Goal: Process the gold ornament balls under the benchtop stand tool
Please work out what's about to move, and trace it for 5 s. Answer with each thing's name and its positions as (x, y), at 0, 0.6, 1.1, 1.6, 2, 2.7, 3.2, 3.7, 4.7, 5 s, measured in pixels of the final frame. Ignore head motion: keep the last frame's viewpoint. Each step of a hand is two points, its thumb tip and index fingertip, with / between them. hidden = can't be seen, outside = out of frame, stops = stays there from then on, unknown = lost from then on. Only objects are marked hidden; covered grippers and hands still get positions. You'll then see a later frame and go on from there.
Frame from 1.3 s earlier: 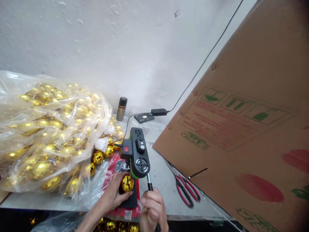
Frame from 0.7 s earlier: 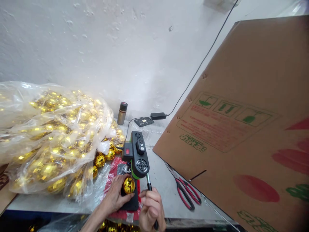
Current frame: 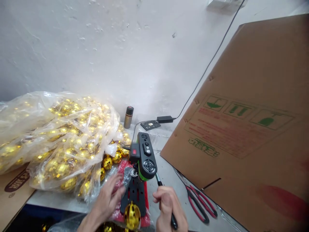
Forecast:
gold faceted ornament ball: (117, 157) (122, 162) (131, 188) (134, 193) (132, 194) (135, 190) (135, 191) (135, 190) (131, 211) hidden
gold faceted ornament ball: (107, 163) (107, 163) (107, 163) (107, 163) (107, 163) (107, 163) (107, 163) (107, 163) (114, 164) (119, 165)
black drill press lever handle: (165, 198) (167, 196) (167, 197) (167, 197) (167, 198) (165, 199) (158, 195) (157, 196) (164, 198) (163, 198)
left hand: (123, 189)/(123, 176) (123, 165)/(121, 158) (133, 193)/(130, 178) (135, 198)/(133, 183) (132, 202)/(131, 186) (136, 198)/(136, 185) (136, 199)/(136, 184) (137, 199)/(136, 184) (114, 167)/(114, 163) (122, 164)/(119, 160)
right hand: (166, 191)/(153, 200) (165, 189)/(154, 197) (164, 190)/(154, 197) (164, 191)/(154, 197) (164, 192)/(154, 197) (163, 198)/(152, 201) (161, 212)/(147, 209) (159, 216)/(145, 210) (165, 195)/(152, 202) (163, 196)/(152, 202)

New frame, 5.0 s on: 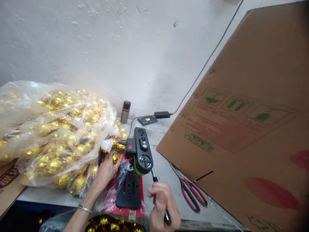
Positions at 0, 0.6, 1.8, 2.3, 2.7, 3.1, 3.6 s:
gold faceted ornament ball: (115, 159) (127, 178) (132, 182) (131, 183) (130, 184) (121, 220) hidden
left hand: (118, 159)/(115, 155) (128, 179)/(124, 172) (132, 190)/(130, 176) (133, 189)/(130, 175) (134, 189)/(131, 174) (118, 191)/(118, 173) (116, 147)/(113, 146)
right hand: (159, 190)/(148, 196) (162, 183)/(150, 190) (156, 207)/(141, 201) (154, 206)/(141, 200) (156, 199)/(145, 199) (159, 189)/(148, 195) (158, 192)/(146, 197)

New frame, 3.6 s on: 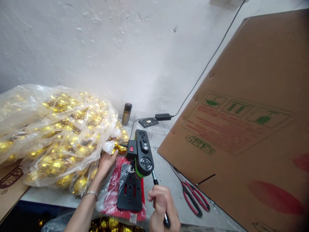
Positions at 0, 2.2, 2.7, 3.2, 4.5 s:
gold faceted ornament ball: (98, 174) (98, 174) (104, 177) (110, 180) (130, 186)
black drill press lever handle: (159, 195) (165, 198) stops
left hand: (117, 149)/(114, 148) (100, 229)/(100, 219) (100, 169)/(108, 166) (108, 185)/(110, 170) (131, 188)/(131, 178)

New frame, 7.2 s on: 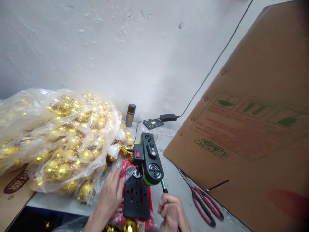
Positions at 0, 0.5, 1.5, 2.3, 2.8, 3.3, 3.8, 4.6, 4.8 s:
gold faceted ornament ball: (112, 157) (119, 167) (137, 192) (139, 191) (140, 191) (139, 192) stops
black drill press lever handle: (168, 204) (170, 204) (172, 210) (179, 207) (178, 209) (170, 206) (165, 205) (165, 208) (159, 207)

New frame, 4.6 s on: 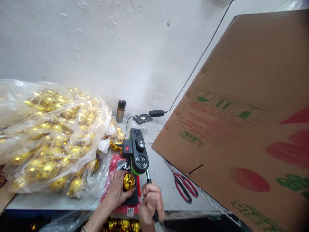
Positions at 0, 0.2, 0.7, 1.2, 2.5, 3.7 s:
black drill press lever handle: (151, 191) (146, 191) (159, 185) (160, 191) stops
left hand: (130, 187)/(129, 176) (130, 186)/(129, 175) (127, 193)/(124, 178) outside/(100, 224) unknown
right hand: (152, 197)/(142, 202) (147, 197)/(137, 200) (156, 177)/(148, 186) outside unknown

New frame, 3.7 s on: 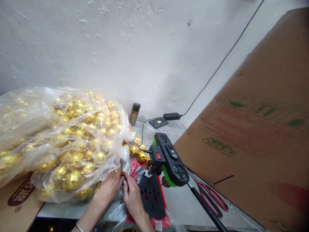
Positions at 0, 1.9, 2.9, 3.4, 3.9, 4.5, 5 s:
gold faceted ornament ball: (121, 173) (148, 192) (150, 193) (150, 194) (150, 193) (150, 191) outside
black drill press lever handle: (209, 210) (209, 210) (193, 205) (191, 204) (188, 205) (193, 216) (202, 215)
left hand: (117, 179)/(122, 172) (149, 197)/(146, 181) (153, 200)/(148, 183) (153, 201)/(148, 184) (153, 200)/(148, 183) (154, 198)/(149, 181) (136, 189)/(130, 172)
right hand: (125, 181)/(120, 172) (169, 214)/(161, 202) (201, 224)/(181, 220) (201, 225)/(183, 227) (196, 225)/(179, 225) (195, 216)/(184, 226) (198, 208)/(194, 229)

